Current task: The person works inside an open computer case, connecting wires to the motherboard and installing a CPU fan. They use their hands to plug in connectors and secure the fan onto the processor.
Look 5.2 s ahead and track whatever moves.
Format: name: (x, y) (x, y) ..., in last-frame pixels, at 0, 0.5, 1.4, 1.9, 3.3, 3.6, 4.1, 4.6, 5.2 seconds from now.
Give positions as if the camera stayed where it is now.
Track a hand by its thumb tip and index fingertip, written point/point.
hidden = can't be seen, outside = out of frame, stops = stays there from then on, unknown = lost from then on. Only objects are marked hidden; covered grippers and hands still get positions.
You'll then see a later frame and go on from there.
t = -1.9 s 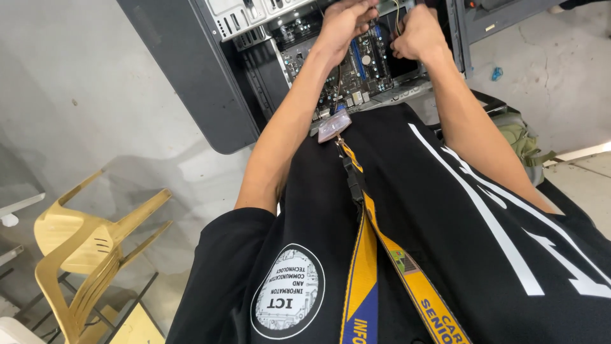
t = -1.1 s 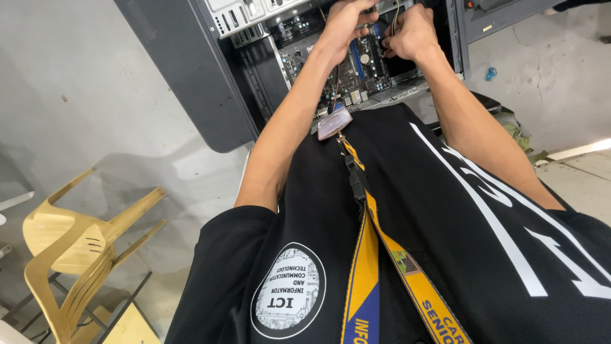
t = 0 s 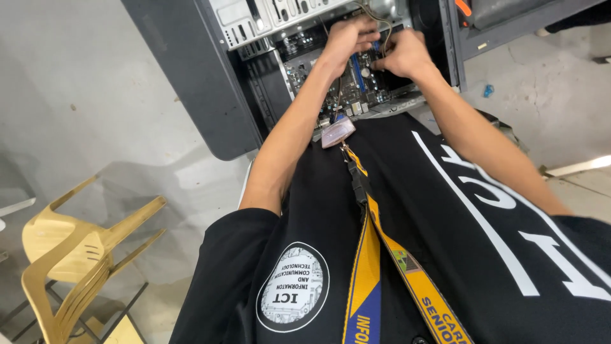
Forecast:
reddish-brown cable with black connector: (339, 94) (330, 36) (383, 51) (383, 39) (385, 46) (385, 48) (384, 52) (385, 67) (380, 68)
left hand: (366, 24)/(373, 19) (346, 63)/(339, 66) (374, 32)/(373, 37) (373, 57)/(378, 50) (377, 66)/(382, 68) (378, 67)/(382, 68) (379, 82)/(378, 63) (366, 80)/(380, 65) (366, 64)/(377, 53)
right hand: (374, 67)/(388, 55) (387, 48)/(397, 39) (391, 82)/(390, 78) (394, 75)/(389, 70) (382, 68)/(374, 58) (382, 69)/(374, 59) (384, 81)/(385, 74) (400, 92)/(412, 87) (389, 95)/(405, 95)

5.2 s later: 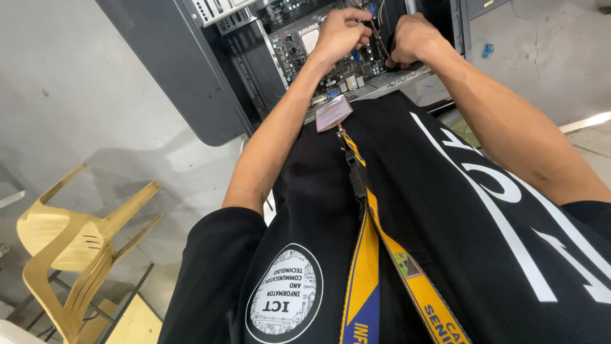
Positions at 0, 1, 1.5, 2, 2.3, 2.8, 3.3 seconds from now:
reddish-brown cable with black connector: (376, 35) (376, 30) (375, 20) (366, 12) (365, 8) (366, 9) (361, 2)
left hand: (360, 31)/(372, 17) outside (358, 5)/outside outside (359, 3)/outside (332, 28)/(337, 22) (263, 64)/(273, 54)
right hand: (386, 65)/(403, 64) (389, 72)/(397, 53) (392, 60)/(397, 56) (388, 57)/(392, 52) (379, 44)/(395, 42) (383, 65)/(405, 45) (381, 63)/(400, 51)

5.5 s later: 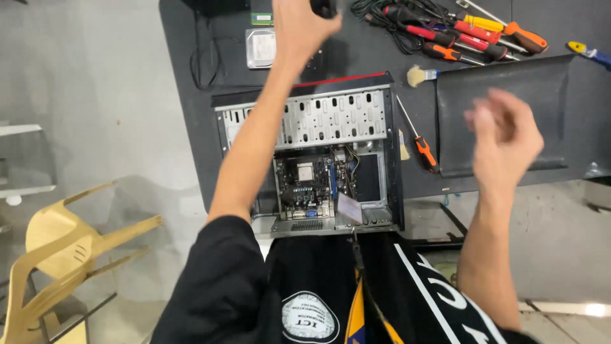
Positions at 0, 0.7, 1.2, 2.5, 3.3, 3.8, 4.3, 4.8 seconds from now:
black CPU cooler fan: hidden (297, 167) (296, 184) (297, 176) stops
right hand: (479, 111)/(488, 98) (306, 169)/(308, 157) (304, 184)/(308, 174) (304, 185)/(307, 160) (305, 199)/(302, 160) stops

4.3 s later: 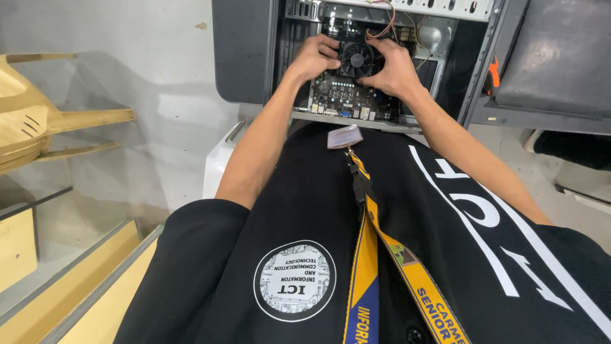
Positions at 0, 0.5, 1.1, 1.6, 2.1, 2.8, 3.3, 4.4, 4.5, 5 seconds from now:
left hand: (340, 65)/(338, 47) (336, 64)/(342, 43) (334, 65)/(341, 43) (326, 70)/(337, 45) (334, 67)/(337, 60) (336, 54)/(333, 62) (340, 56)/(329, 56) (339, 55)/(334, 60) (338, 56)/(336, 58) (330, 63)/(335, 54)
right hand: (359, 83)/(368, 40) (358, 83)/(368, 39) (360, 83)/(369, 39) (359, 83)/(368, 41) (359, 82)/(368, 39) (384, 65)/(380, 52) (375, 66)/(374, 61) stops

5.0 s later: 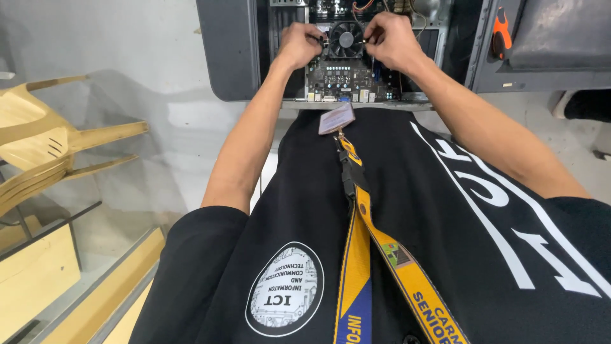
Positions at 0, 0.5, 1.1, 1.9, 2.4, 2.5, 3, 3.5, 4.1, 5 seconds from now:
black CPU cooler fan: (346, 39) (345, 40) (346, 40) (347, 45) (348, 43) (348, 43) (359, 42) (359, 44) (361, 43) (346, 44)
left hand: (320, 48)/(324, 37) (317, 46)/(322, 35) (314, 48)/(324, 32) (347, 66)/(338, 17) (345, 70)/(336, 24) (346, 70)/(335, 26) (358, 68)/(356, 20) (363, 67)/(355, 19) (361, 72)/(355, 20) (320, 51)/(328, 38)
right hand: (368, 43)/(368, 37) (369, 41)/(368, 40) (362, 66)/(360, 8) (371, 52)/(371, 33) (369, 53)/(374, 41) (369, 54)/(374, 41) (370, 53)/(375, 42) (368, 51)/(368, 41) (373, 51)/(374, 43) (368, 48)/(368, 42)

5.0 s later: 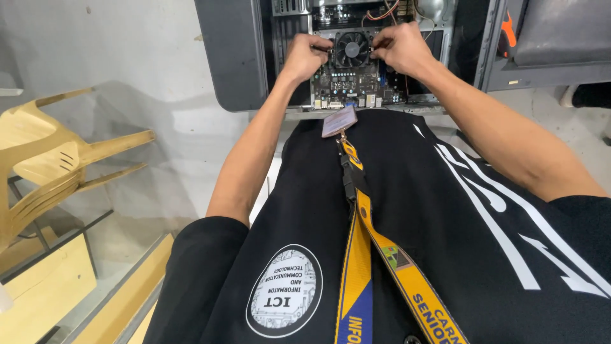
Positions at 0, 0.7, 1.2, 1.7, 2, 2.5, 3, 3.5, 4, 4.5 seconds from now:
black CPU cooler fan: (351, 49) (351, 46) (351, 43) (355, 38) (354, 37) (353, 39) (348, 43) (351, 37) (351, 36) (333, 35)
left hand: (325, 57)/(333, 43) (324, 53)/(330, 41) (320, 48)/(326, 42) (336, 39)/(327, 53) (335, 39)/(334, 43) (332, 39)/(331, 38) (332, 41)/(326, 35) (324, 42)/(329, 31) (324, 45)/(326, 34) (319, 44)/(326, 39)
right hand: (374, 52)/(373, 47) (372, 48)/(373, 47) (372, 45)/(371, 43) (380, 40)/(376, 45) (374, 36)/(373, 38) (375, 39)/(374, 51) (371, 44)/(373, 47) (372, 33)/(375, 45) (372, 33)/(375, 45) (340, 31)/(338, 26)

